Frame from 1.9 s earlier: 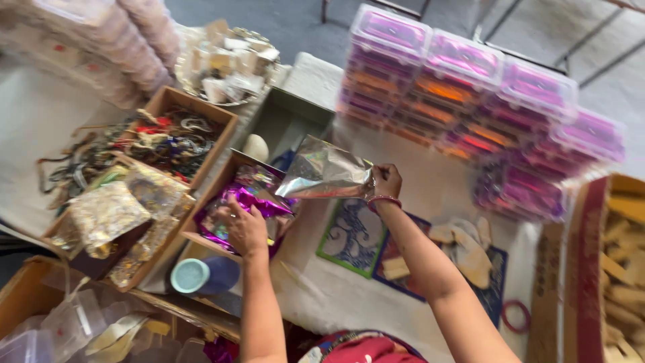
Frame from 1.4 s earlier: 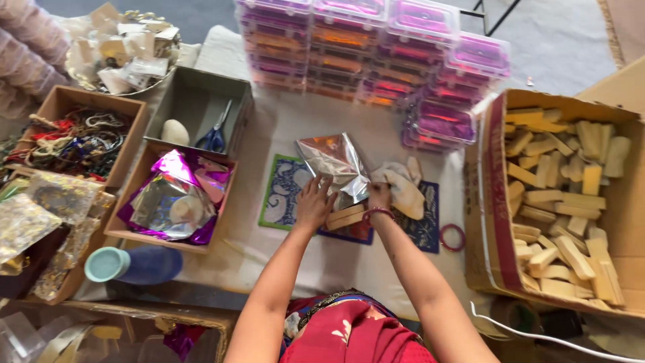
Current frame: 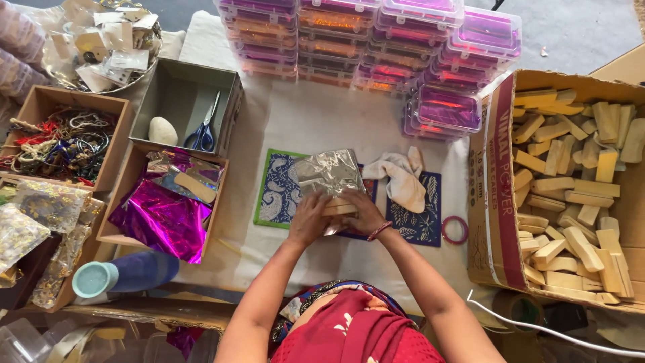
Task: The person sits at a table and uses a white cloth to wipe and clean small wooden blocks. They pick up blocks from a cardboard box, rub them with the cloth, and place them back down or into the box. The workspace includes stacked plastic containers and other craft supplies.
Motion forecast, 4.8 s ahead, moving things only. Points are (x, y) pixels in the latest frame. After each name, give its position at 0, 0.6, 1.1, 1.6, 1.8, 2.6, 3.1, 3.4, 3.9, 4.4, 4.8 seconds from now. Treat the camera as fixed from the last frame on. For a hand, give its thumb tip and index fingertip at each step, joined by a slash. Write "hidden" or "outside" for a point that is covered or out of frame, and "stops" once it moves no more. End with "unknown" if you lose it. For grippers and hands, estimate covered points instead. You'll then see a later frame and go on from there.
left hand: (335, 220)/(329, 194) (335, 223)/(333, 199) (325, 222)/(337, 206) (331, 210)/(333, 200) (329, 200)/(330, 193) (330, 195)/(325, 192) (326, 210)/(331, 192) (327, 204)/(331, 189) (340, 208)/(329, 184) (331, 209)/(329, 178) (332, 189)/(330, 180)
right hand: (346, 219)/(340, 197) (357, 231)/(356, 217) (357, 216)/(358, 212) (355, 199)/(358, 196) (357, 194)/(360, 192) (346, 210)/(335, 195) (347, 208)/(337, 192) (348, 202)/(336, 187) (339, 187)/(341, 179) (335, 181)/(334, 168) (339, 173)/(340, 157)

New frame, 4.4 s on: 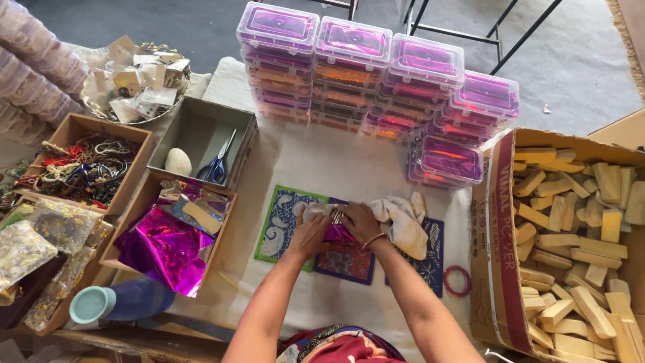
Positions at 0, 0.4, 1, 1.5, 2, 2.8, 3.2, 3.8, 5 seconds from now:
magenta and silver foil sheet: (336, 224) (341, 222) (342, 223) (335, 226) (334, 233) (332, 235) (339, 236) (329, 238) (336, 228)
left hand: (331, 249)/(332, 218) (333, 229)/(332, 220) (327, 224)/(329, 220) (327, 227)/(311, 191) (326, 228)/(320, 224) (320, 238)/(323, 226) (325, 245)/(331, 235) (320, 247)/(323, 237) outside
right hand: (337, 221)/(337, 208) (342, 213)/(344, 198) (344, 225)/(344, 209) (346, 228)/(348, 221) (346, 229)/(347, 225) (345, 247)/(342, 229) (356, 250)/(349, 239) (340, 245)/(330, 232) (343, 238)/(332, 224)

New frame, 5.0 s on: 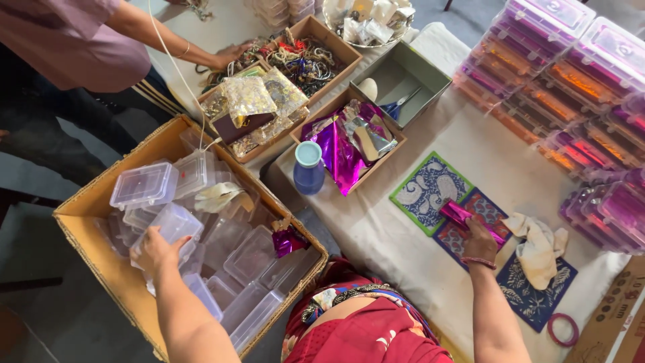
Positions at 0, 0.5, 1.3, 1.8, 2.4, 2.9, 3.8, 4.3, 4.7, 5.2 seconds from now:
magenta and silver foil sheet: (469, 223) (463, 227) (454, 236) (495, 251) (470, 216) (456, 229) (439, 232) (433, 232) (439, 230) (441, 234)
clear plastic hinged box: (173, 232) (191, 240) (294, 177) (424, 216) (449, 222) (453, 223) (443, 221) (440, 230) stops
left hand: (189, 239)/(156, 228) (230, 241)/(180, 219) (353, 233)/(278, 200) (440, 238)/(429, 213) (445, 239)/(447, 220) (441, 234)/(453, 214) (433, 229)/(447, 224) (429, 231)/(437, 220) stops
right hand: (470, 236)/(468, 217) (465, 237)/(462, 222) (465, 249)/(459, 233) (500, 267)/(507, 254) (481, 228)/(485, 211) (462, 242)/(455, 227) (458, 242)/(453, 231) (452, 238)/(448, 227) (456, 244)/(461, 225) (455, 239)/(455, 226)

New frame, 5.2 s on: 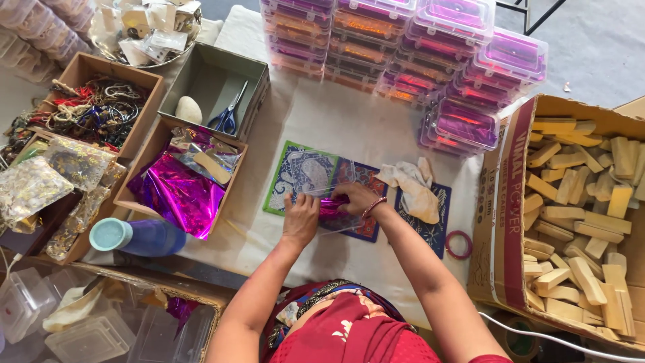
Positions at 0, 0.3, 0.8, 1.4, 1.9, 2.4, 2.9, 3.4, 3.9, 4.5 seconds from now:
magenta and silver foil sheet: (331, 208) (327, 206) (328, 203) (330, 205) (372, 165) (467, 133) (480, 115) (474, 113) stops
clear plastic hinged box: (331, 202) (328, 196) (329, 197) (329, 205) (373, 163) (469, 128) (483, 112) (477, 115) stops
left hand: (312, 213)/(314, 204) (315, 216)/(313, 205) (311, 214)/(315, 199) (320, 210)/(302, 192) (327, 181)/(307, 158) (339, 214)/(331, 193) (336, 214)/(330, 197) (333, 215)/(328, 196) stops
right hand: (339, 210)/(334, 198) (336, 216)/(334, 200) (344, 211)/(343, 196) (354, 215)/(365, 199) (408, 189)/(407, 182) (491, 152)/(495, 144) (515, 135)/(521, 126) (531, 230)/(544, 225) (532, 207)/(554, 190) (543, 195)/(545, 195)

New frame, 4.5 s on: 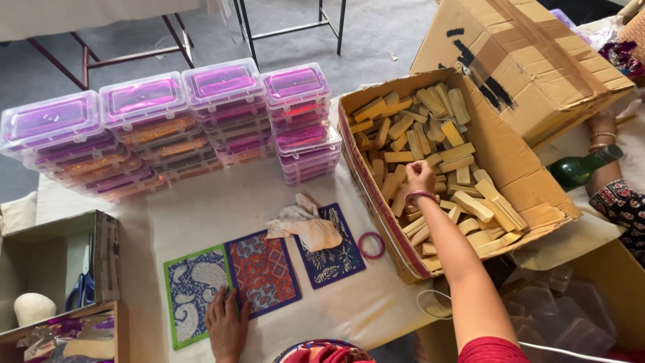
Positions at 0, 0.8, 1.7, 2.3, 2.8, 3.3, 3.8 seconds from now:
white cloth: (306, 224) (306, 224) (306, 224) (232, 274) (233, 273) (243, 268) (259, 252)
small wooden block: hidden (387, 181) (229, 329) (215, 352) (214, 354) (215, 343) (220, 333)
small wooden block: hidden hidden (280, 299) (264, 326) stops
left hand: (247, 304)/(232, 290) (248, 304)/(232, 290) (251, 273)/(256, 270) (251, 276)/(266, 268) (247, 275)/(261, 269) (257, 274)/(270, 271) (270, 274)/(278, 270)
right hand: (409, 168)/(411, 166) (399, 188)/(394, 175) (263, 298)/(260, 260) (249, 272)/(236, 267) (246, 268)/(240, 262) (246, 256)/(247, 253) (256, 240)/(254, 240)

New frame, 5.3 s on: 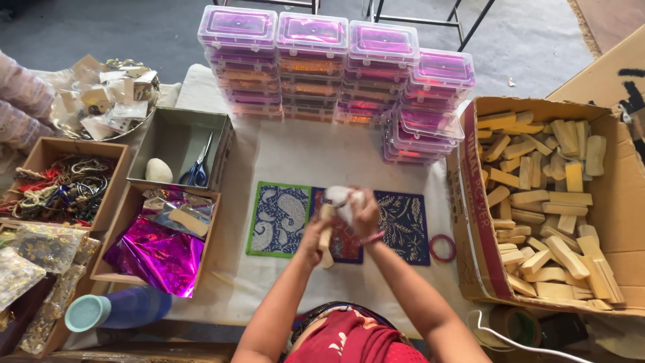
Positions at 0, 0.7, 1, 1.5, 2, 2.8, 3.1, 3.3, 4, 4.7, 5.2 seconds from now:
white cloth: (343, 201) (359, 202) (342, 215) (331, 205) (328, 221) (347, 214) (354, 205) (349, 209) (332, 215) (348, 196) (338, 209)
small wooden block: (326, 228) (352, 209) (352, 209) (352, 209) (352, 209) hidden hidden hidden hidden hidden hidden
small wooden block: (326, 258) (317, 229) (319, 223) (320, 217) (320, 220) (334, 227) (342, 234) (332, 225) (333, 236) (337, 232) (327, 229)
left hand: (332, 217)/(332, 209) (326, 239)/(312, 212) (315, 218)/(317, 205) (315, 205)/(320, 198) (318, 209)/(331, 208) (336, 225)/(338, 217) (343, 224)/(349, 229) (329, 215)/(336, 212) (335, 226)/(345, 226) (336, 229)/(341, 220) (323, 218)/(327, 204)
right hand: (351, 193)/(349, 190) (364, 186)/(365, 179) (337, 216)/(338, 209) (347, 201)/(342, 192) (343, 206)/(339, 195) (355, 192)/(351, 192) (354, 193)/(350, 193) (362, 192)/(354, 188) (335, 212)/(331, 205) (354, 192)/(355, 184) (334, 214)/(338, 201)

